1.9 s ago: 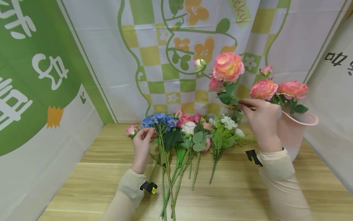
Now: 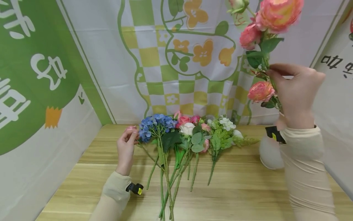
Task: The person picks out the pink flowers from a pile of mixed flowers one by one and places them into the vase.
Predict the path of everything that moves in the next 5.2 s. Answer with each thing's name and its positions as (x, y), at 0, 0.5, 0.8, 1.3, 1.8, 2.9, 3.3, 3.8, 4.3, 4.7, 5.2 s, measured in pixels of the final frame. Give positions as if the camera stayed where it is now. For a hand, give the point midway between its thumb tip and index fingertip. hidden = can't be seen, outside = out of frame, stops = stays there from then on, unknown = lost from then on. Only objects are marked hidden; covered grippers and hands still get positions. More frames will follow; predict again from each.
pink-orange peony stem with bud: (266, 42) (273, 55) (276, 61) (278, 67) (279, 71) (287, 79) (287, 80) (287, 81) (289, 82) (288, 85) (281, 90)
left hand: (134, 130) (135, 131) (135, 131) (135, 131) (134, 132) (131, 134) (127, 138) (123, 141) (115, 144) (109, 147) (110, 146)
right hand: (262, 68) (269, 79) (271, 84) (271, 89) (273, 93) (277, 103) (277, 103) stops

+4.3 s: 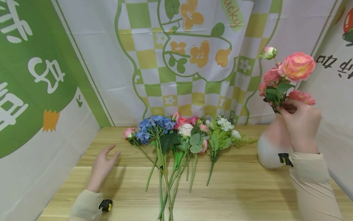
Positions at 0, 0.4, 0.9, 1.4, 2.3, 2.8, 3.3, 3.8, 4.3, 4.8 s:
pink-orange peony stem with bud: (285, 82) (284, 85) (277, 90) (273, 92) (270, 89) stops
right hand: (272, 105) (272, 105) (273, 105) (272, 104) (275, 107) (274, 106) (255, 107) (233, 118) (224, 120) (225, 121)

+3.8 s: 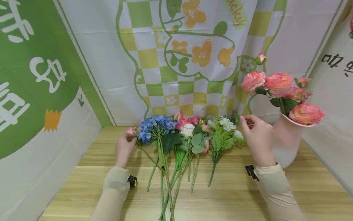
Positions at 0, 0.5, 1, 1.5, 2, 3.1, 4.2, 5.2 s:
light pink rose: (138, 144) (138, 144) (138, 144) (138, 145) (136, 144) (132, 114) (163, 111) (182, 113)
left hand: (132, 136) (133, 137) (133, 137) (134, 140) (131, 139) (130, 117) (163, 114) (181, 115)
right hand: (235, 118) (226, 120) (228, 121) (230, 121) (231, 120) (224, 121) (212, 120) (191, 121)

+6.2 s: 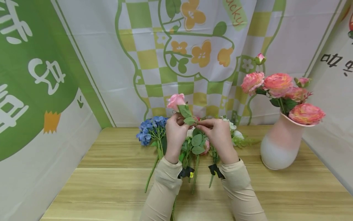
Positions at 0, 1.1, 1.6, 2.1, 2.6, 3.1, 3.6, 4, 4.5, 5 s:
light pink rose: (188, 116) (198, 115) (215, 109) (236, 105) (237, 102) (244, 91) (251, 80) (255, 71) (271, 61) (265, 72)
left hand: (186, 117) (174, 121) (161, 126) (149, 130) (136, 134) (127, 138) (121, 141) (118, 141) (112, 144) (112, 144)
right hand: (191, 125) (202, 121) (216, 116) (236, 111) (239, 107) (246, 99) (254, 90) (258, 82) (271, 75) (268, 82)

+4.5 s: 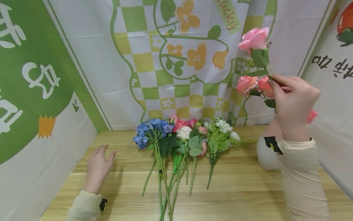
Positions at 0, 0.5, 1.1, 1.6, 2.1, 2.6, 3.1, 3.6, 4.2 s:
light pink rose: (264, 63) (258, 74) (255, 85) (257, 91) (261, 92) (264, 93) (266, 93) (263, 93) (263, 94)
right hand: (264, 77) (262, 84) (257, 93) (260, 99) (263, 102) (265, 103) (268, 103) (268, 105) (269, 106)

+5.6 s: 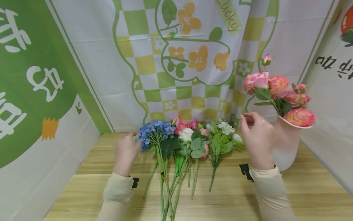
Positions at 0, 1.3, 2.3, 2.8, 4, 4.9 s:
white rose with leaves: (196, 147) (196, 147) (206, 152) (201, 153) stops
coral pink rose: (182, 128) (182, 128) (182, 128) (183, 128) (183, 122) (174, 115)
left hand: (135, 136) (172, 135) (187, 137) (181, 137) (174, 127) (171, 116)
right hand: (236, 115) (226, 118) (227, 118) (227, 118) (224, 119) (212, 121)

